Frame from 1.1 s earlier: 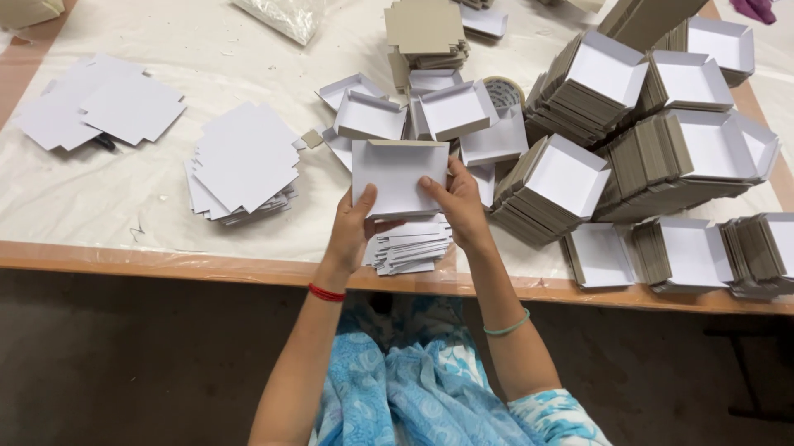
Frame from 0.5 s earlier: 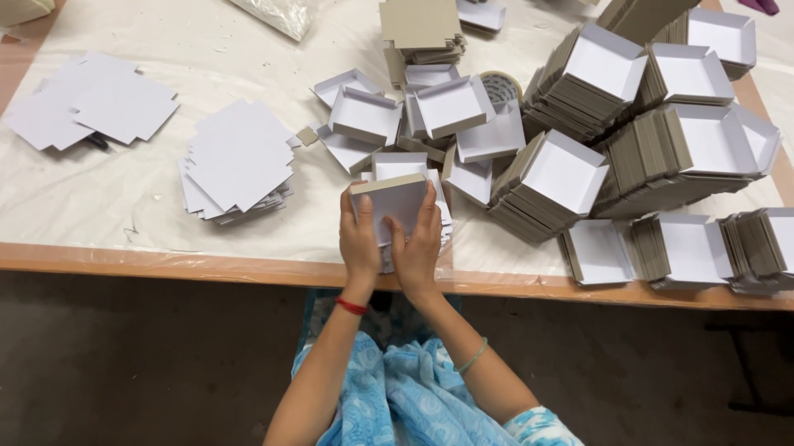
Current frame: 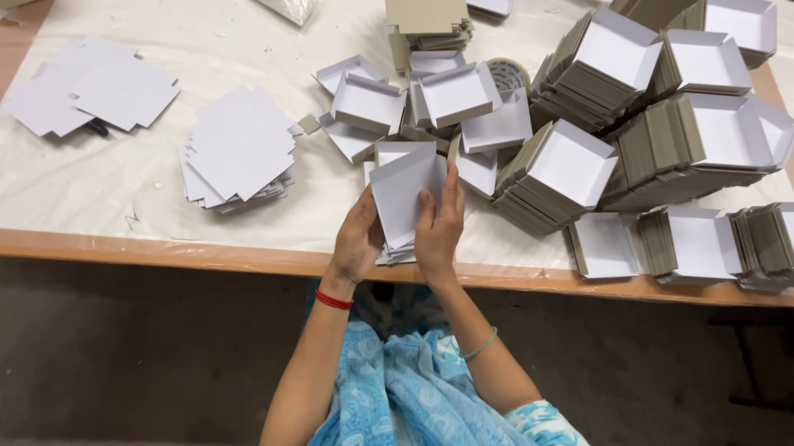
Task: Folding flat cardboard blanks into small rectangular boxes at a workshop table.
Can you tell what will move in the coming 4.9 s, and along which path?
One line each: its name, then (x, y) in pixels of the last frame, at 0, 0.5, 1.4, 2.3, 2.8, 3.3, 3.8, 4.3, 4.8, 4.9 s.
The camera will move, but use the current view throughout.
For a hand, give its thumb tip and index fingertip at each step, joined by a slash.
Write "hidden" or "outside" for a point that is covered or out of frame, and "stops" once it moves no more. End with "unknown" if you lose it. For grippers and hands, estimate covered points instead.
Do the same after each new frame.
white-lined cardboard tray: (409, 196) (377, 213) (398, 180) hidden hidden hidden hidden hidden hidden hidden
white-lined cardboard tray: (457, 94) (457, 94) (457, 83) (394, 181) (401, 184) hidden hidden hidden hidden hidden
white-lined cardboard tray: (498, 123) (498, 123) (498, 123) (498, 123) (445, 92) (410, 183) (403, 188) (394, 189) hidden hidden
white-lined cardboard tray: (476, 168) (476, 168) (476, 168) (476, 168) (476, 168) (476, 168) (476, 168) (419, 148) (399, 185) (395, 183)
left hand: (367, 198)/(389, 177) (351, 203)/(356, 192) (384, 189)/(379, 167) (391, 187)/(384, 170) (385, 181)/(382, 172) (367, 174)/(381, 168) (386, 184)/(387, 172) (373, 177)/(386, 174) (364, 176)/(383, 172) (366, 176)/(381, 170)
right hand: (425, 191)/(452, 160) (387, 240)/(415, 198) (471, 110)/(461, 109) (424, 207)/(407, 208) (474, 121)/(471, 119) (440, 210)/(422, 207) (443, 177)/(426, 166) (435, 193)/(432, 192) (423, 225)/(419, 220) (418, 218)/(412, 214)

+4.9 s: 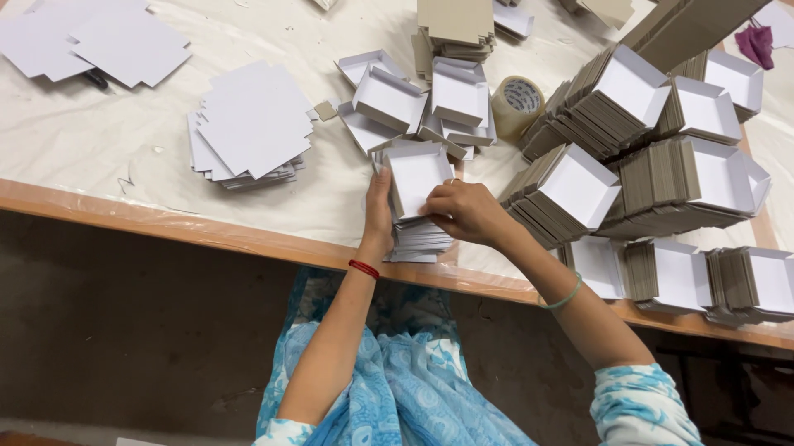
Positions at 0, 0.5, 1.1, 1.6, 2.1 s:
white-lined cardboard tray: (459, 95) (459, 95) (444, 56) (420, 191) (418, 188)
left hand: (383, 168)/(395, 165) (405, 177)/(404, 170) (395, 181)/(386, 170) (374, 172)/(386, 169) (394, 178)/(387, 171)
right hand: (433, 218)/(427, 213) (440, 210)/(421, 213) (466, 104)/(468, 101) (453, 198)/(449, 196) (433, 178)/(428, 177)

